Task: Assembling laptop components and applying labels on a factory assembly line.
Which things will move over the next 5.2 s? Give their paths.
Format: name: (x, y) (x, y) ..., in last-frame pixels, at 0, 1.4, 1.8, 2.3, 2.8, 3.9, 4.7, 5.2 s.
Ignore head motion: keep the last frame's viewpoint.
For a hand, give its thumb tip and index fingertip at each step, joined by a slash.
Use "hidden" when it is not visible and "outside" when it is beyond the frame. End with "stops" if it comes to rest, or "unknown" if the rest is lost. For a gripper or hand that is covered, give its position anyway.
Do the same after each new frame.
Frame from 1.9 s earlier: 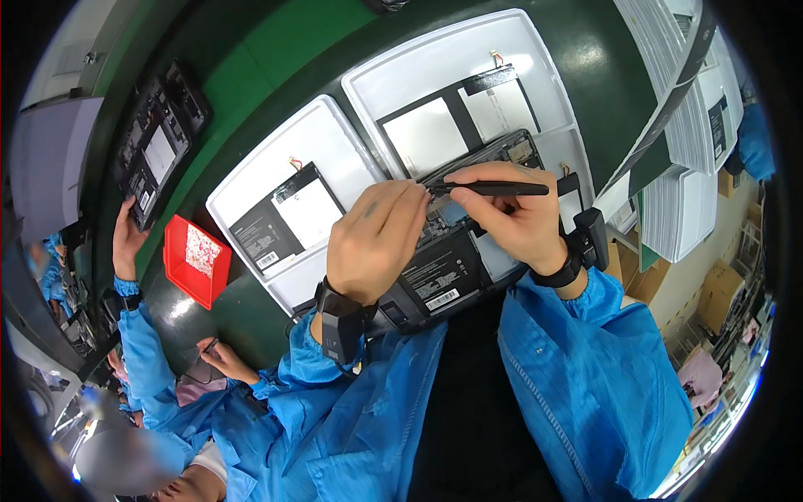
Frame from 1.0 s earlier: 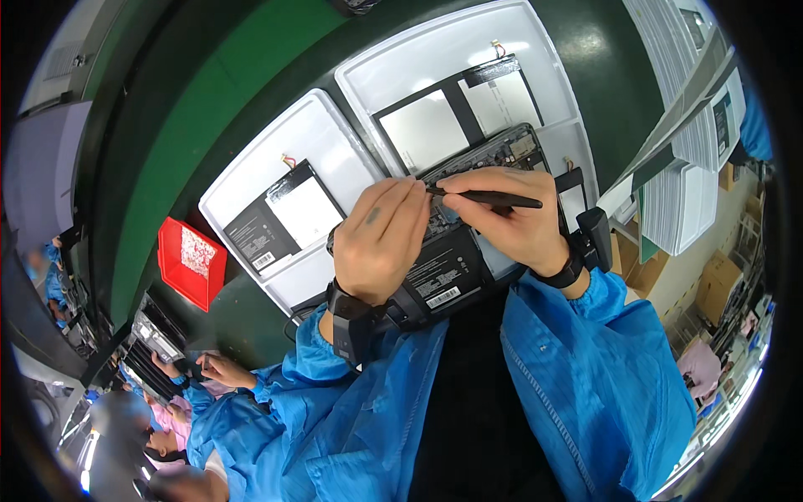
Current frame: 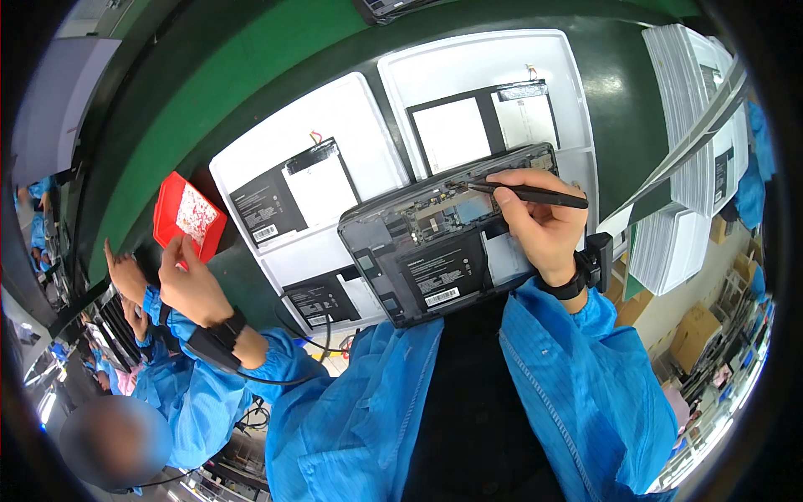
left hand: (188, 236)/(181, 237) (442, 196)/(440, 186) (440, 189)/(427, 180) (440, 191)/(427, 183) (441, 196)/(439, 184) (441, 192)/(430, 183) stops

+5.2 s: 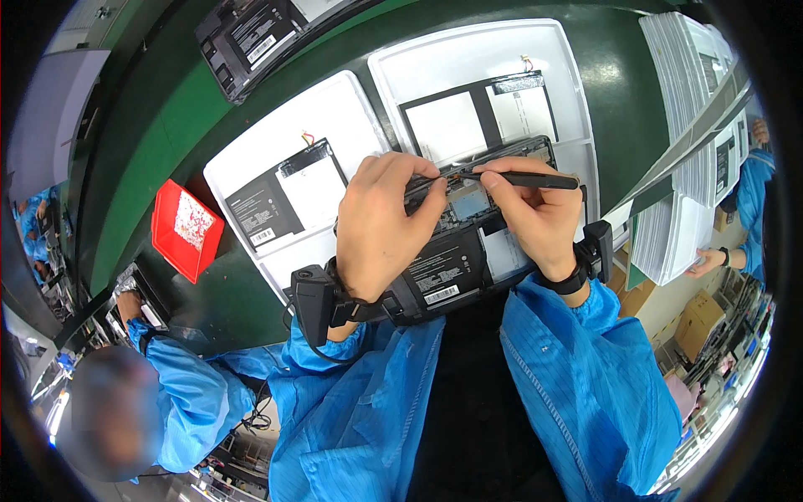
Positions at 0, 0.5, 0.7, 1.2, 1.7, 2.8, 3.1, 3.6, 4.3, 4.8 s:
black tweezers: (519, 179) (518, 180) (515, 179) (518, 178) (520, 176) (497, 191) (510, 180) (592, 183) stops
open black laptop chassis with battery: (450, 232) (450, 232) (450, 232) (450, 232) (450, 232) (450, 232) (450, 232) (459, 235) outside outside
open black laptop chassis with battery: (269, 33) (269, 33) (269, 33) (269, 33) (269, 33) (269, 33) (269, 33) (269, 33) (269, 33) (215, 67)
left hand: (433, 186)/(425, 178) (419, 217)/(440, 188) (413, 215)/(437, 188) (415, 212)/(441, 184) (422, 216)/(443, 179) (420, 212)/(439, 185) (427, 213)/(443, 186) (373, 267)/(362, 258) outside (181, 89)/(171, 115)

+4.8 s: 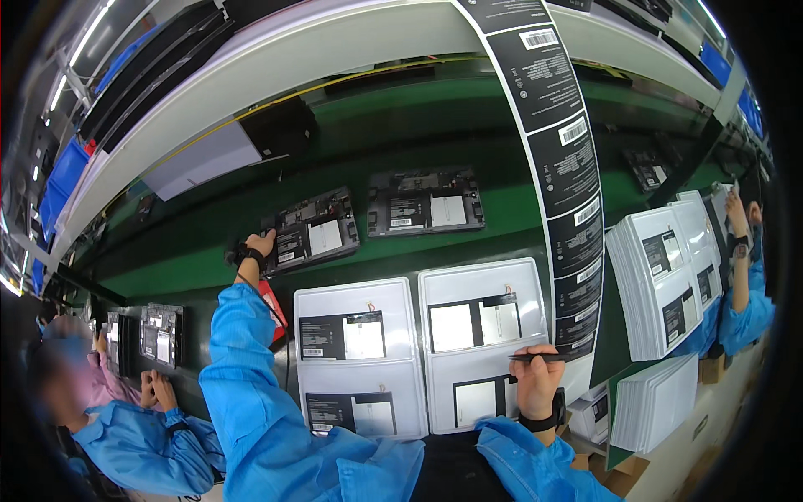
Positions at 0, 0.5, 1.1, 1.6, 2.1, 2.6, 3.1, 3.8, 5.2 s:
black tweezers: (540, 358) (525, 359) (519, 343) (489, 358) (473, 365) (471, 365) (471, 365) (484, 365) (484, 358)
open black laptop chassis with battery: (309, 231) (309, 213) (433, 384) stops
left hand: (276, 229)/(257, 240) (252, 190)/(264, 213) (370, 376)/(353, 381) (438, 358)/(439, 349) (426, 361)/(427, 352) (426, 362)/(430, 352) (426, 362)/(430, 352) (408, 363)/(415, 353) (430, 362)/(430, 353)
right hand: (535, 360)/(532, 350) (520, 362)/(517, 352) (498, 351)/(497, 335) (469, 359)/(474, 344) (452, 366)/(457, 354) (451, 366)/(455, 353) (452, 364)/(454, 353) (463, 366)/(468, 354) (463, 358)/(466, 351)

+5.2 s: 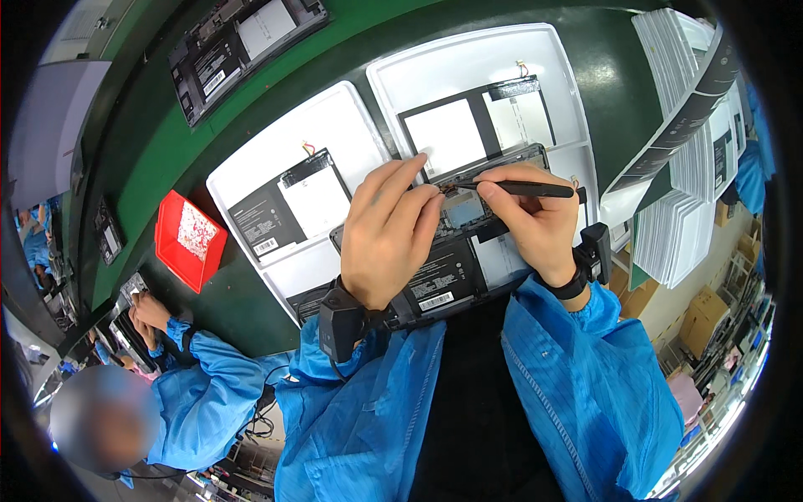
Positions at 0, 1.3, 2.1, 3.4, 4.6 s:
black tweezers: (514, 187) (508, 189) (501, 205) (609, 164) (573, 183)
open black laptop chassis with battery: (445, 237) (445, 237) (445, 237) (328, 37) hidden
left hand: (432, 201)/(429, 189) (437, 218)/(443, 189) (429, 220)/(434, 196) (229, 89)/(229, 65) outside
right hand: (482, 189)/(483, 175) (478, 191)/(481, 175) (468, 205)/(468, 187) (591, 156)/(591, 150) (554, 179)/(559, 167)

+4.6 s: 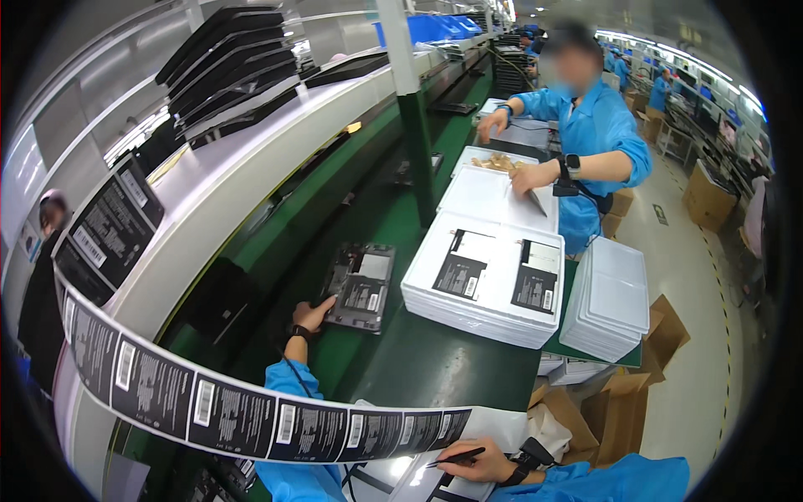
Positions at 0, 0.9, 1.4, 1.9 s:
black tweezers: (457, 457) (491, 444) outside outside
open black laptop chassis with battery: (360, 286) outside outside outside
left hand: (332, 297)/(317, 309) outside outside outside
right hand: (441, 469)/(439, 460) (478, 454)/(471, 453) outside outside

